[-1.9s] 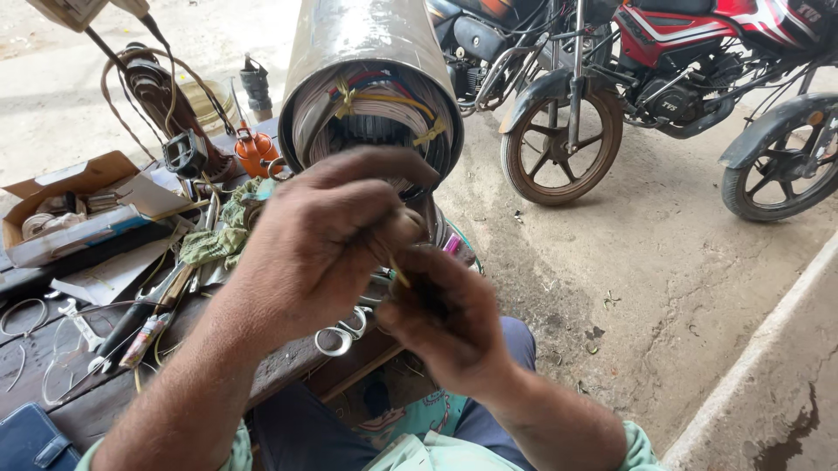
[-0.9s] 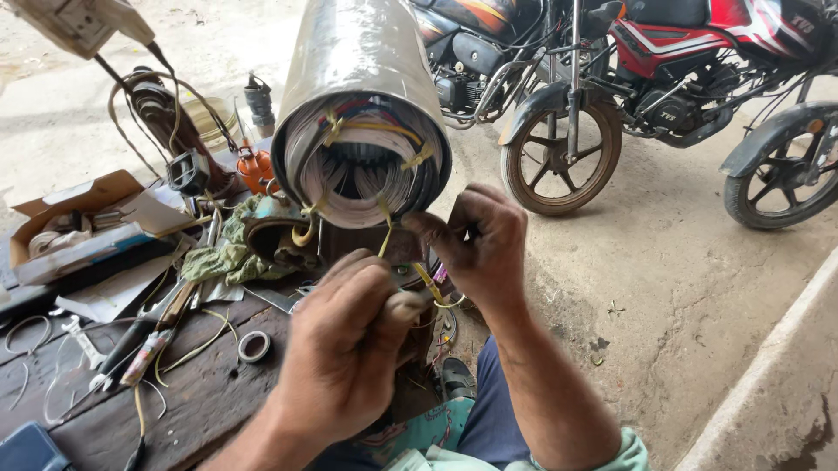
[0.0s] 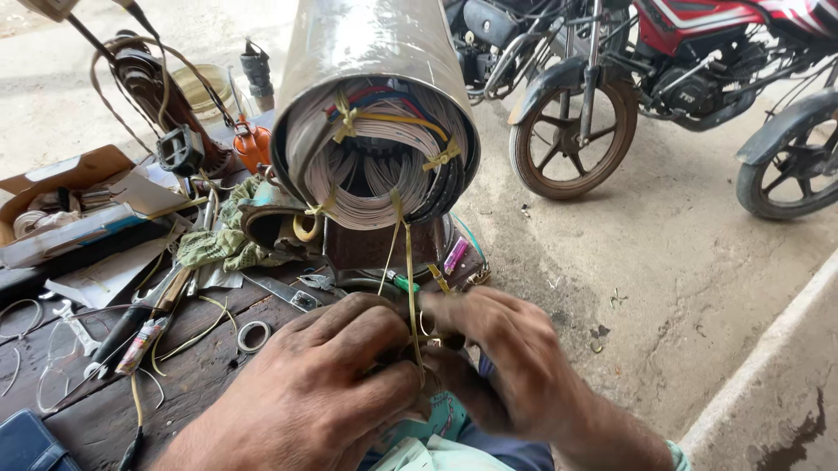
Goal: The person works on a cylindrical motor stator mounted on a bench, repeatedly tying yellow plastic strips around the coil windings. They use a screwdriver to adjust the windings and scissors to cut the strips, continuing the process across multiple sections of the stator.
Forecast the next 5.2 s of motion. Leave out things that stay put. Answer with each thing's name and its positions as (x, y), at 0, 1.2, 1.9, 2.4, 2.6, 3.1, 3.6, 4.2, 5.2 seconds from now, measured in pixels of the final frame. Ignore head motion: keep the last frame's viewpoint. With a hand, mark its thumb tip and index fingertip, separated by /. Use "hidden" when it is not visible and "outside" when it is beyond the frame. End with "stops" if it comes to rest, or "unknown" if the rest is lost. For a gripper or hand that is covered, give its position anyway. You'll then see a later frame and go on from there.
long yellow plastic strip: (411, 288) (423, 235) (450, 259) (450, 245) (424, 272) (413, 261) (412, 251) (407, 256) (455, 225)
left hand: (400, 421)/(417, 386) (304, 232)/(302, 211) (410, 228)/(401, 222) (360, 246)/(362, 247) (391, 322)/(402, 319) (412, 350)/(410, 325) (415, 320)/(401, 302) (347, 267)/(349, 263) (395, 289)/(387, 273)
right hand: (429, 359)/(426, 318) (478, 245)/(483, 240) (505, 276)/(482, 295) (475, 337)/(476, 330) (417, 427)/(439, 403) (443, 311)/(427, 278) (430, 282)/(424, 265) (488, 251)/(485, 235) (559, 233)/(557, 245)

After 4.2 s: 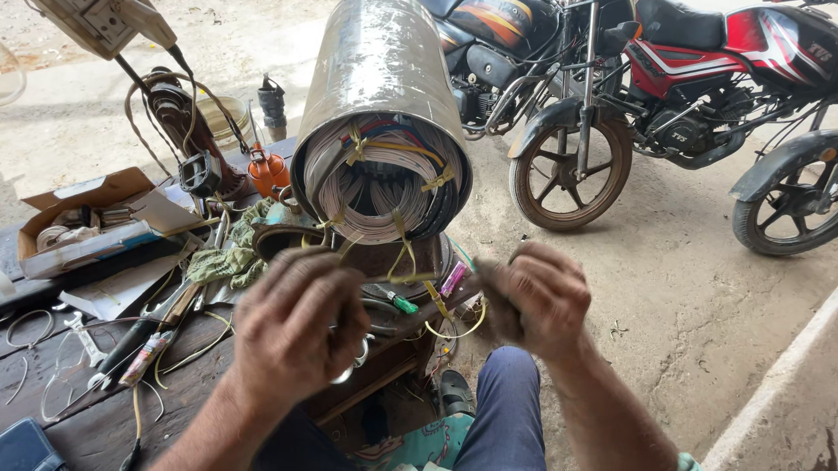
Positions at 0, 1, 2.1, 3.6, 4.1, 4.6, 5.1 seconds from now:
large metal scissors: (351, 360) (351, 360) (313, 316) (506, 368) (555, 357) (553, 335) (502, 351)
long yellow plastic strip: (406, 272) (449, 241) (409, 246) (409, 246) (407, 243) (428, 255) (414, 267)
left hand: (349, 282)/(351, 278) (394, 305)/(387, 289) (376, 343)/(366, 332) (420, 332)/(352, 262) (416, 293)/(336, 241) (477, 275)/(477, 269) (436, 312)/(418, 333)
right hand: (484, 273)/(481, 257) (547, 254)/(547, 266) (383, 369)/(369, 351) (522, 437)/(501, 407) (556, 415)/(520, 383) (592, 396)/(545, 357) (550, 397)/(507, 383)

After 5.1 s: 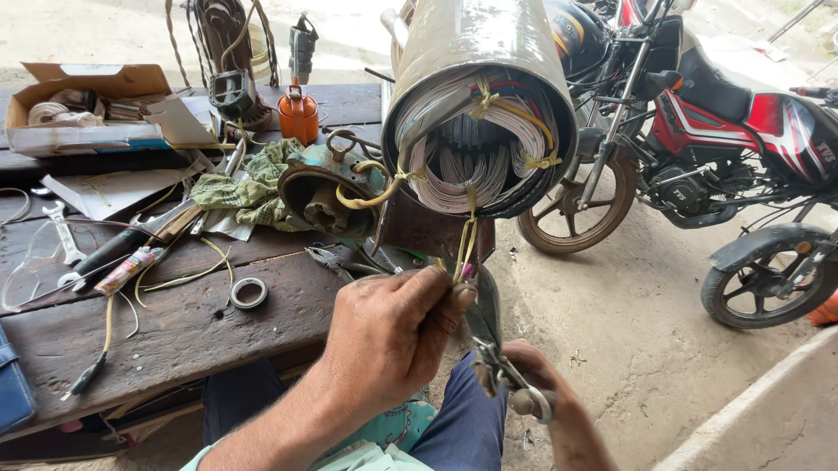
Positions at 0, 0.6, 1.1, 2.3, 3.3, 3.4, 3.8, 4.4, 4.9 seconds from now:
large metal scissors: (491, 351) (456, 307) (389, 410) (302, 272) stops
long yellow plastic strip: (466, 246) (447, 250) (332, 264) (412, 288) (449, 204) (451, 206) (453, 230) (497, 221) (492, 214)
short yellow plastic strip offcut: hidden hidden (287, 225) (379, 294) (433, 224) (434, 232) (433, 245) (459, 249) (455, 245)
left hand: (462, 297)/(436, 313) (436, 287)/(414, 304) (262, 238)/(278, 248) (423, 283)/(424, 232) (475, 217)/(470, 208) (476, 223)/(468, 205) (457, 229)/(454, 202) (454, 216)/(479, 160) (450, 216)/(480, 160)
right hand: (527, 404)/(485, 382) (495, 363)/(463, 350) (417, 463)/(427, 436) (465, 208)/(491, 173) (484, 206)/(502, 197) (479, 206)/(499, 193) (473, 203)/(501, 182) (465, 201)/(498, 193) (461, 206)/(498, 184)

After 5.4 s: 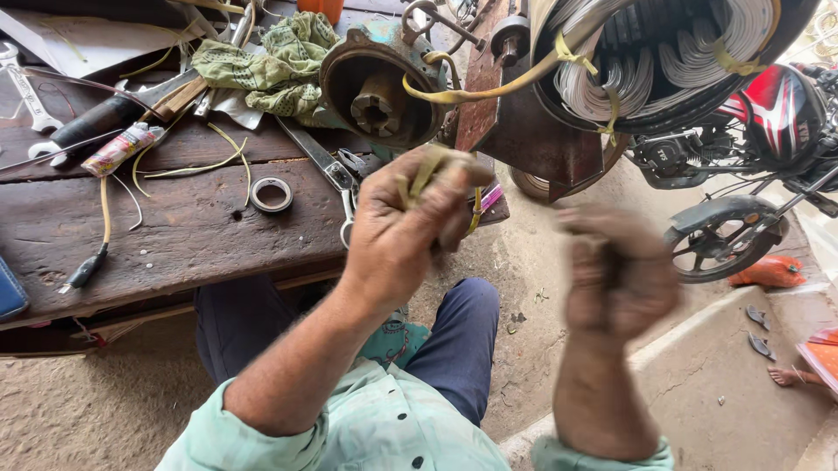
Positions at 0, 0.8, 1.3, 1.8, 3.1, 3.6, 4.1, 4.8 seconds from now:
long yellow plastic strip: (422, 179) (406, 216) (606, 219) (723, 74) (540, 223) (537, 216) (548, 212) (531, 215)
short yellow plastic strip offcut: (406, 192) (368, 136) (292, 185) hidden (253, 187) stops
left hand: (458, 177)/(480, 176) (409, 136)/(460, 168) (340, 170)/(303, 121) (435, 177)/(426, 122) (524, 141)/(516, 111) (498, 130)/(483, 93) (500, 122)/(495, 86) (499, 184)/(526, 149)
right hand: (583, 239)/(601, 223) (437, 266)/(452, 225) (687, 214)/(708, 209) (784, 143)/(808, 105) (606, 95)/(606, 90) (658, 82)/(641, 51) (667, 90)/(650, 52) (605, 95)/(607, 59)

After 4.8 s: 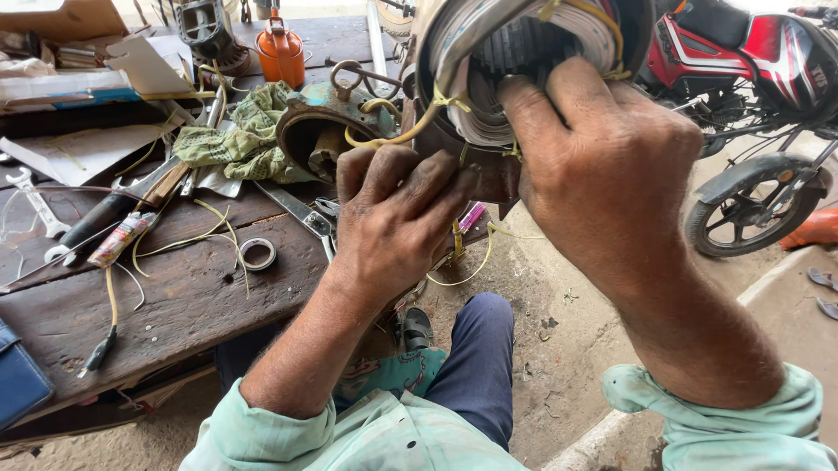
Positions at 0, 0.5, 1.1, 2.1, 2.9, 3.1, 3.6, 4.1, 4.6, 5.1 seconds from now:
long yellow plastic strip: (487, 235) (475, 174) (468, 165) (439, 183) (501, 190) (501, 182) (447, 206) (449, 189) (452, 216) (432, 169)
left hand: (458, 209)/(474, 171) (462, 279)/(479, 250) (448, 192)/(455, 161) (400, 161)/(390, 161) (446, 210)/(446, 210) (458, 226)/(464, 217) (456, 184)/(457, 173) (439, 172)/(483, 146) (449, 174)/(435, 174) (427, 270)/(446, 247)
right hand: (526, 111)/(515, 80) (467, 241)/(480, 202) (482, 198)/(460, 199) (461, 233)/(461, 224) (621, 237)/(587, 255) (606, 205)/(567, 212) (415, 257)/(415, 263) (412, 240)/(425, 250) (424, 314)/(441, 304) (456, 249)/(442, 196)

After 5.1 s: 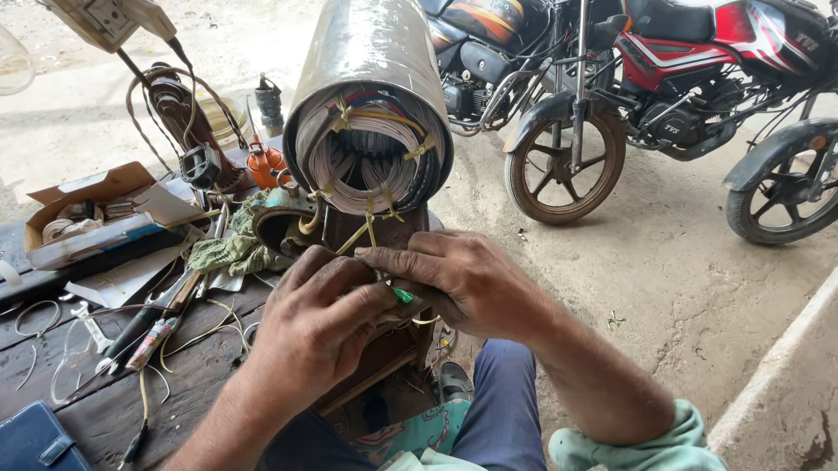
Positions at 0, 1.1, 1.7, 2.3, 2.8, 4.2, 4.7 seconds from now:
large metal scissors: (326, 314) (326, 314) (326, 314) (326, 314) (326, 314) (326, 314) (306, 300)
long yellow plastic strip: (365, 233) (414, 221) (459, 232) (441, 233) (417, 216) (390, 226) (398, 218)
left hand: (382, 321)/(389, 297) (234, 223)/(225, 224) (366, 238)/(346, 226) (409, 311)/(410, 291) (430, 304)/(422, 286) (383, 261)/(353, 220) (408, 233)/(378, 211)
right hand: (405, 297)/(375, 254) (517, 203)/(518, 206) (467, 311)/(478, 304) (511, 263)/(481, 269) (452, 196)/(455, 199) (366, 307)/(362, 289) (329, 335)/(331, 317)

